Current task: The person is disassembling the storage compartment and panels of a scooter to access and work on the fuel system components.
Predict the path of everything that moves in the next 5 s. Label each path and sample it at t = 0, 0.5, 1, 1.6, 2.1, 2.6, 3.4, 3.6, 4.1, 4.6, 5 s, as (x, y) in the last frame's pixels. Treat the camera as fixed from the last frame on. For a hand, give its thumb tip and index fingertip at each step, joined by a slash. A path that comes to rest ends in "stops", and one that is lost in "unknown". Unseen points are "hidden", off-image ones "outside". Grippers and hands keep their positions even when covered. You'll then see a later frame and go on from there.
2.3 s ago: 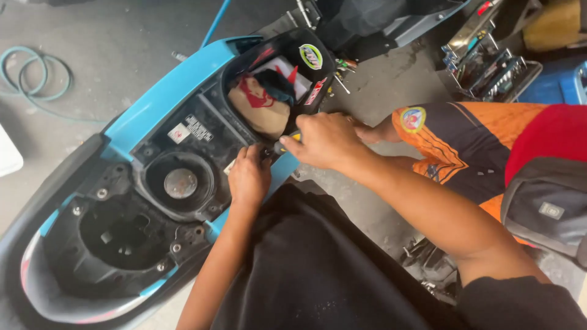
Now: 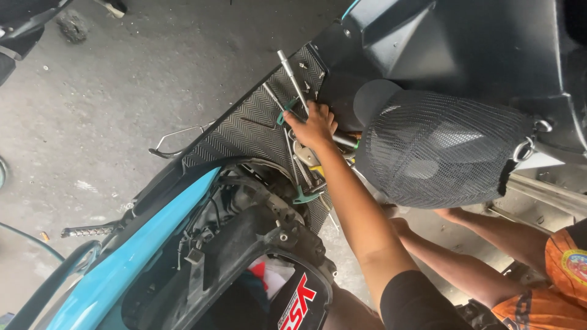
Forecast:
right hand: (285, 110)/(308, 105) (311, 89)/(314, 92) (310, 101)/(308, 104) outside/(305, 304) outside (302, 131)/(309, 126) (374, 260)/(370, 256) outside outside outside outside

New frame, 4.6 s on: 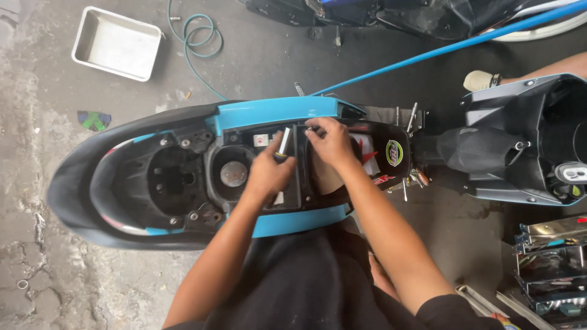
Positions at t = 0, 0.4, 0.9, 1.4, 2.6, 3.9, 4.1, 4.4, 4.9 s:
grey and yellow nut driver: (280, 157) (272, 141) (272, 146) (261, 163) (343, 219) stops
left hand: (295, 159)/(283, 135) (280, 139)/(269, 120) (281, 141)/(269, 119) (274, 150)/(273, 153) (325, 195)/(331, 212) (341, 199)/(340, 212) (336, 199)/(340, 210) (338, 199)/(339, 207) (321, 195)/(335, 205)
right hand: (307, 132)/(306, 122) (307, 130)/(299, 119) (324, 111)/(313, 107) (344, 136)/(341, 154) (352, 223)/(359, 232) (340, 241)/(355, 209) (344, 229)/(357, 217) (348, 232)/(366, 213) (347, 229)/(339, 216)

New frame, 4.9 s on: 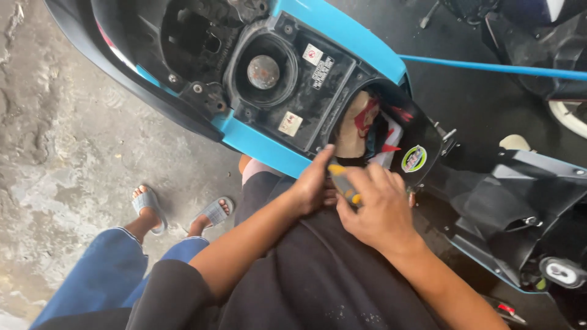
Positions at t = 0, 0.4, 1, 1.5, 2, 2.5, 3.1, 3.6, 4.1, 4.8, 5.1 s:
grey and yellow nut driver: (342, 181) (343, 176) (424, 162) (372, 143) hidden hidden hidden hidden hidden hidden hidden
black scooter storage compartment with stickers: (337, 114) (337, 114) (337, 114) (337, 114) (337, 114) (340, 115) (344, 115) (350, 114) (350, 105) (345, 100) (344, 102)
left hand: (335, 149)/(339, 168) (317, 161)/(321, 147) (311, 145)/(310, 143) (328, 119)/(327, 127) (231, 42)/(231, 48) (245, 62)/(225, 60) (237, 64)/(221, 67) (236, 67)/(221, 65) (317, 77)/(280, 79) (314, 71)/(284, 82) (309, 85)/(276, 91)
right hand: (345, 194)/(346, 177) (349, 194)/(348, 179) (419, 174)/(432, 158) (373, 157)/(375, 141) (365, 153)/(377, 141) (370, 138)/(377, 136) (339, 88)/(370, 63) (338, 88)/(364, 64) (364, 67)/(364, 56) (361, 61)/(365, 62) (367, 65)/(370, 55)

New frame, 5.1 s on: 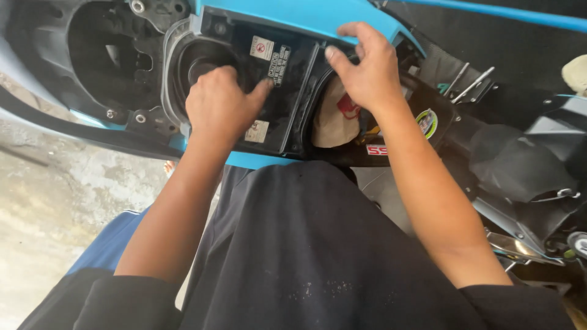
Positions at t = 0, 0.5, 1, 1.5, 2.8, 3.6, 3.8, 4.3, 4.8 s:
long thin screwdriver with black and yellow handle: hidden hidden hidden hidden hidden (479, 113) (450, 130) (336, 195) (300, 176)
black scooter storage compartment with stickers: (310, 99) (316, 101) (317, 103) (287, 79) hidden hidden (297, 86) (324, 111) (319, 118)
left hand: (269, 83)/(235, 94) (258, 134)/(227, 113) (262, 128)/(226, 111) (211, 125)/(230, 119) unknown
right hand: (331, 50)/(337, 33) (292, 156)/(319, 142) (295, 161)/(312, 145) (387, 186)/(378, 186) (450, 97)/(450, 96) (473, 117)/(476, 116) (457, 131)/(465, 126) (331, 195)/(329, 183) (297, 174)/(292, 165)

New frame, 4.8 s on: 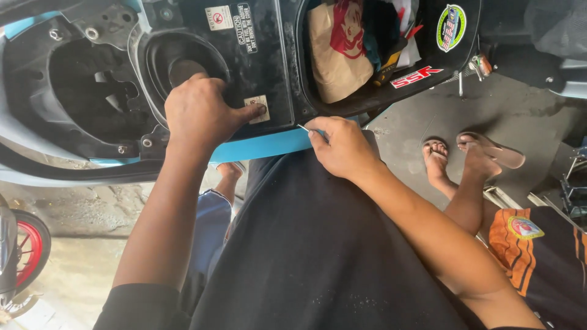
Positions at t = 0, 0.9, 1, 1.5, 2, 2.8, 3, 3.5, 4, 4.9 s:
long thin screwdriver with black and yellow handle: (317, 133) (316, 132) (316, 131) (314, 128) (310, 127) (308, 126) (309, 126) (308, 128) (306, 126) (370, 145)
left hand: (259, 107)/(223, 103) (257, 106)/(224, 108) (258, 106)/(222, 109) (259, 109)/(221, 104) (266, 109)/(221, 103) (271, 112)/(231, 99) (270, 112)/(230, 100) (271, 112)/(232, 101) (273, 112)/(239, 98) (278, 108)/(237, 96)
right hand: (312, 132)/(304, 126) (314, 132)/(306, 127) (314, 133)/(306, 127) (313, 128)/(305, 124) (312, 125)/(303, 128) (308, 126)/(304, 127) (308, 127)/(305, 125) (311, 127)/(307, 135) (310, 126)/(308, 136) (367, 146)/(362, 148)

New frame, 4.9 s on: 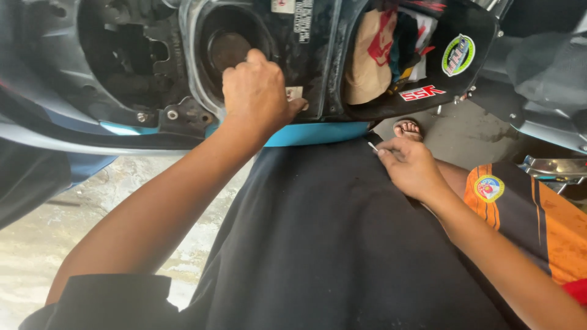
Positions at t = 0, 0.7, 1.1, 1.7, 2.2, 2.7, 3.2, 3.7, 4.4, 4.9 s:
long thin screwdriver with black and yellow handle: (382, 152) (380, 144) (395, 149) (399, 134) (389, 128) (415, 99) (400, 175) (397, 192) (392, 187) (389, 186)
black scooter storage compartment with stickers: (341, 57) (346, 54) (341, 60) (328, 54) (330, 53) (362, 59) stops
left hand: (307, 102)/(266, 81) (310, 103)/(256, 83) (232, 40)/(208, 54) (185, 31)/(167, 50) (198, 25)/(173, 51) (408, 76)/(383, 109) (329, 80)/(338, 109) (338, 129)/(335, 135) (339, 131)/(338, 135) (338, 128)/(339, 132)
right hand: (380, 152)/(374, 153) (375, 141)/(375, 140) (384, 141)/(386, 155) (389, 125)/(389, 144) (381, 122)/(383, 140) (400, 92)/(404, 108) (428, 204)/(426, 196) (429, 212)/(434, 216) (423, 210)/(434, 212) (420, 210)/(439, 218)

